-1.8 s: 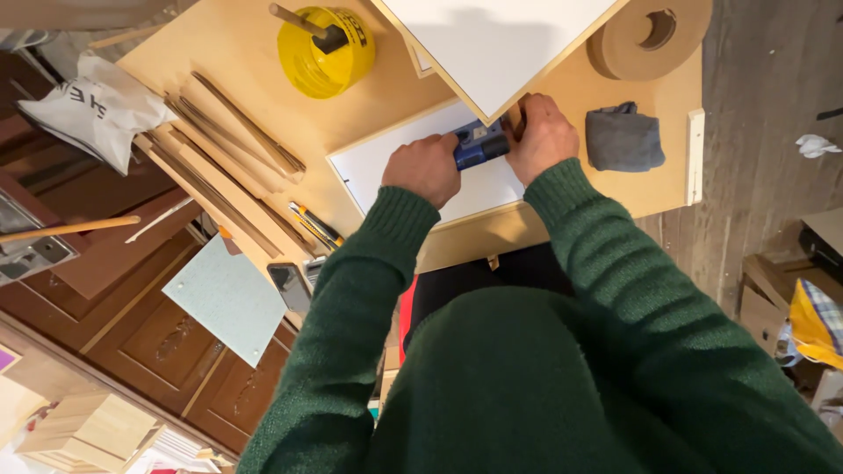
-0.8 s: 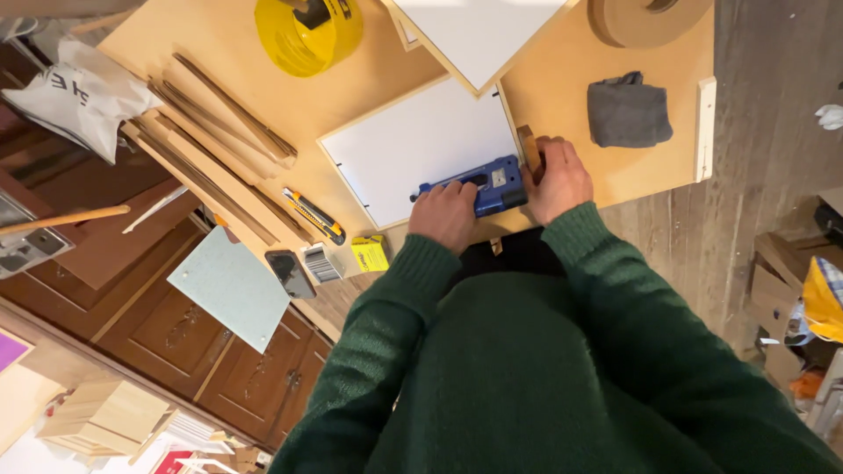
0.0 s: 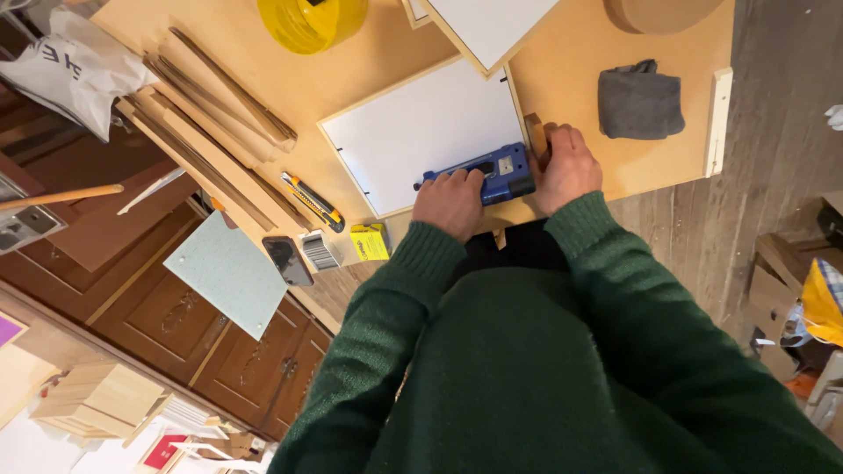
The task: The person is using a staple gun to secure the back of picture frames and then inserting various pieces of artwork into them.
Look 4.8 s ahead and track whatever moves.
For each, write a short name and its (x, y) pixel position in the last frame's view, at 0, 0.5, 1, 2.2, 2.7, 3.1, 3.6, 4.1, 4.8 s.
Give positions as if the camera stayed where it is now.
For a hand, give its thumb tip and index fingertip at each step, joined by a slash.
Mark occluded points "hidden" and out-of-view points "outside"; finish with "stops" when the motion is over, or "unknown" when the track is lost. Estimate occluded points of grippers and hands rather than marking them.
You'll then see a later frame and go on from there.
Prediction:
blue staple gun: (482, 178) (481, 181) (484, 176) (396, 214) (379, 171) (369, 165) (374, 163) (404, 159) (450, 135)
small wooden block: (537, 142) (536, 146) (540, 143) (346, 102) (346, 100) (361, 97) (356, 96) (364, 92) (432, 61)
wooden picture frame with yellow cat drawing: (424, 133) (424, 133) (424, 133) (424, 133) (424, 133) (424, 133) (424, 133) (433, 136) (445, 133)
left hand: (475, 193)/(471, 186) (473, 189)/(471, 185) (475, 191)/(472, 186) (403, 260)/(389, 219) (345, 126)/(327, 88) (355, 119)/(349, 89) (347, 117)/(346, 88) (359, 114)/(353, 87) (424, 84)/(420, 54)
right hand: (530, 157)/(545, 132) (530, 157)/(543, 132) (532, 159)/(548, 133) (408, 213)/(414, 207) (367, 180)/(381, 175) (355, 173)/(370, 169) (361, 169)/(379, 172) (391, 165)/(412, 164) (434, 139)/(452, 139)

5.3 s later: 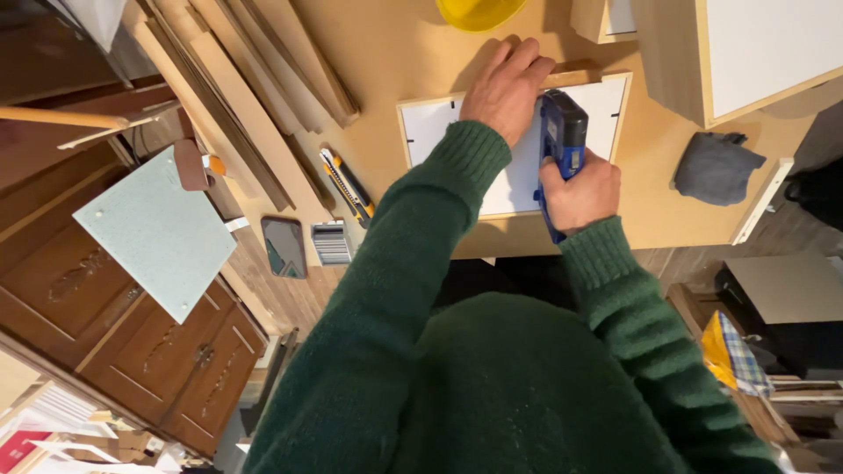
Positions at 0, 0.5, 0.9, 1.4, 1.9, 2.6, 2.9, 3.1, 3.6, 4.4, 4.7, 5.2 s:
blue staple gun: (561, 158) (591, 177) (637, 223) (590, 191) (499, 147) (493, 161) (505, 139) (512, 126) (522, 159) (566, 162) stops
small wooden block: (561, 76) (514, 104) (470, 229) (474, 212) (461, 235) (455, 232) (461, 230) (460, 223) (474, 225) (539, 227) stops
left hand: (531, 83)/(545, 63) (501, 133)/(492, 107) (484, 226)/(461, 230) (491, 213)/(474, 206) (456, 241)/(430, 223) (447, 236)/(442, 227) (449, 233)/(443, 225) (452, 231)/(447, 223) (457, 229)/(454, 219) (528, 231)/(524, 223) stops
right hand: (546, 159)/(561, 164) (572, 193)/(587, 188) (622, 255)/(627, 240) (582, 244)/(582, 222) (499, 171)/(498, 158) (487, 175)/(474, 173) unknown

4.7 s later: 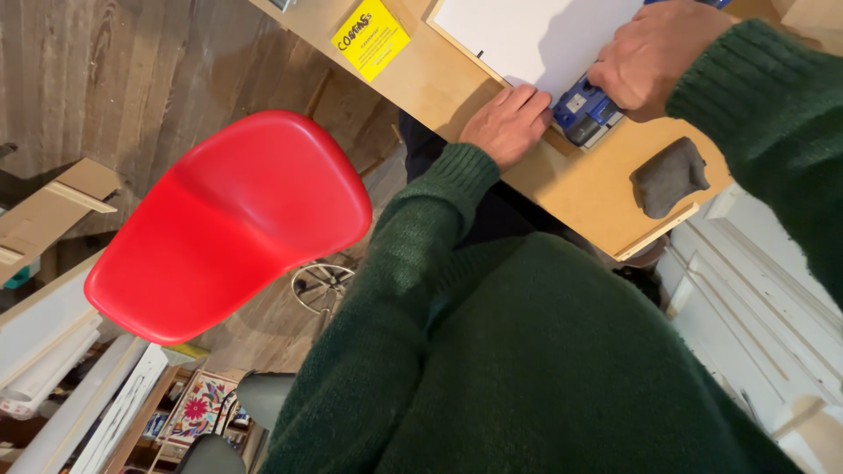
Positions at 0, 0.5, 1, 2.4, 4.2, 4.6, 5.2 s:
blue staple gun: (614, 82) (613, 84) (678, 167) (653, 170) stops
small wooden block: (548, 133) (549, 129) (560, 146) outside hidden hidden hidden
wooden picture frame with yellow cat drawing: (553, 45) (553, 45) (553, 45) (588, 13) outside outside outside
left hand: (539, 125)/(542, 113) (540, 127)/(544, 117) (549, 127)/(560, 110) outside (346, 170)/(374, 125) (246, 168)/(282, 123) (36, 96)/(56, 64)
right hand: (619, 92)/(614, 72) (625, 91)/(643, 79) (649, 200)/(676, 174) (664, 76)/(655, 78) unknown

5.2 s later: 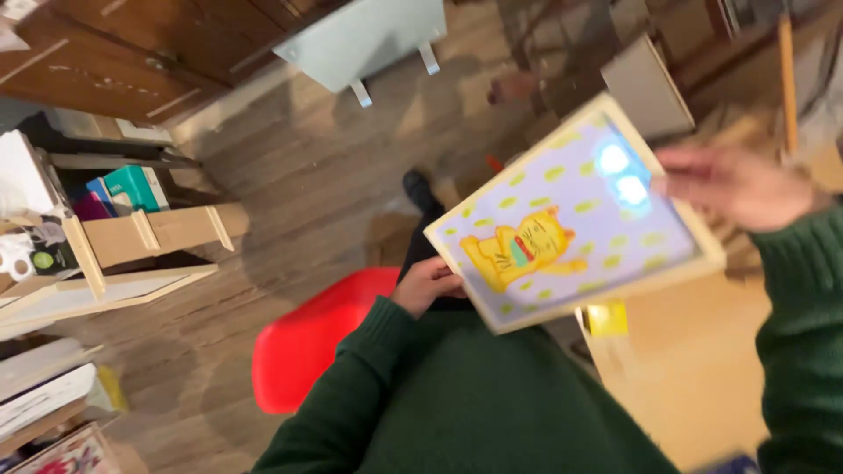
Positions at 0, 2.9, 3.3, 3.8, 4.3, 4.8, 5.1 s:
wooden picture frame with yellow cat drawing: (574, 213) hidden hidden outside stops
translucent plastic film: hidden hidden hidden outside outside (328, 72) (382, 152)
left hand: (460, 276)/(471, 266) (317, 148)/(316, 163) (332, 151)/(331, 164) outside outside (312, 79)/(351, 66) (343, 147)/(333, 160)
right hand: (658, 187)/(636, 166) outside outside outside outside (329, 72)/(327, 79) (414, 164)/(406, 167)

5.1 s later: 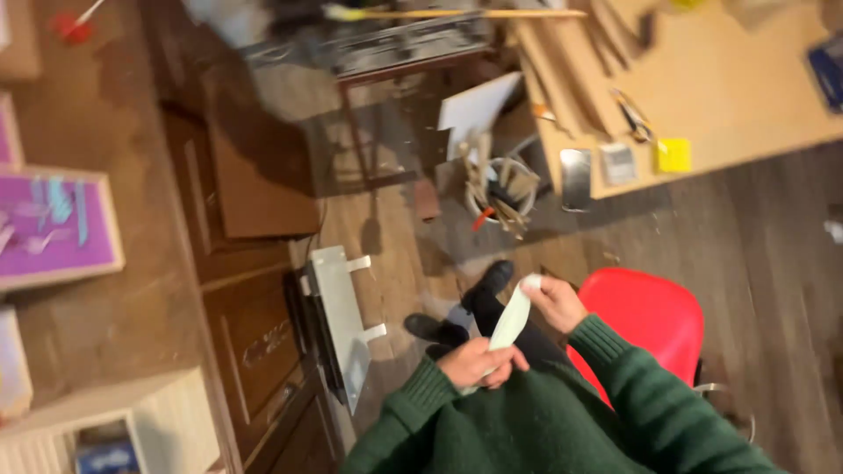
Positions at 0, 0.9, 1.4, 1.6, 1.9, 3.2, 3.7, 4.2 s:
translucent plastic film: (510, 323) (604, 282) (645, 238) (673, 209) (771, 198) hidden hidden hidden
left hand: (511, 358)/(517, 370) (605, 272)/(612, 288) (647, 233)/(654, 229) (670, 202)/(676, 198) (778, 180)/(781, 172) outside outside outside
right hand: (521, 295)/(518, 303) (628, 277)/(609, 276) (644, 241)/(647, 231) (680, 218)/(672, 206) (755, 207)/(743, 192) outside unknown

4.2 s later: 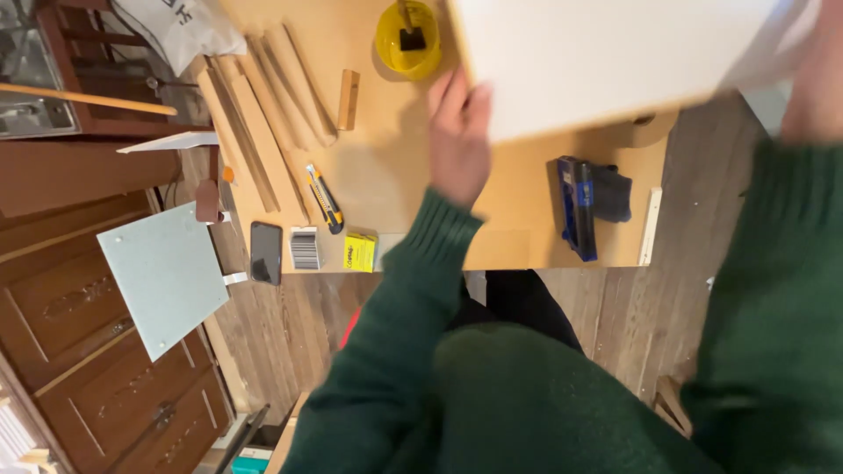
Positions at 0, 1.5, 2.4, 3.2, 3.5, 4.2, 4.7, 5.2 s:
blue staple gun: (577, 207) (577, 207) (579, 200) (546, 204) (440, 176) (410, 164) stops
small wooden block: (348, 100) (348, 100) hidden (345, 175) (360, 164) (368, 161) stops
wooden picture frame with white backing: (626, 46) (452, 178) (443, 173) stops
left hand: (479, 94)/(466, 68) (375, 200)/(371, 184) (354, 100)/(347, 88) (356, 183)/(340, 166) (373, 171)/(349, 149) (382, 174)/(355, 150) stops

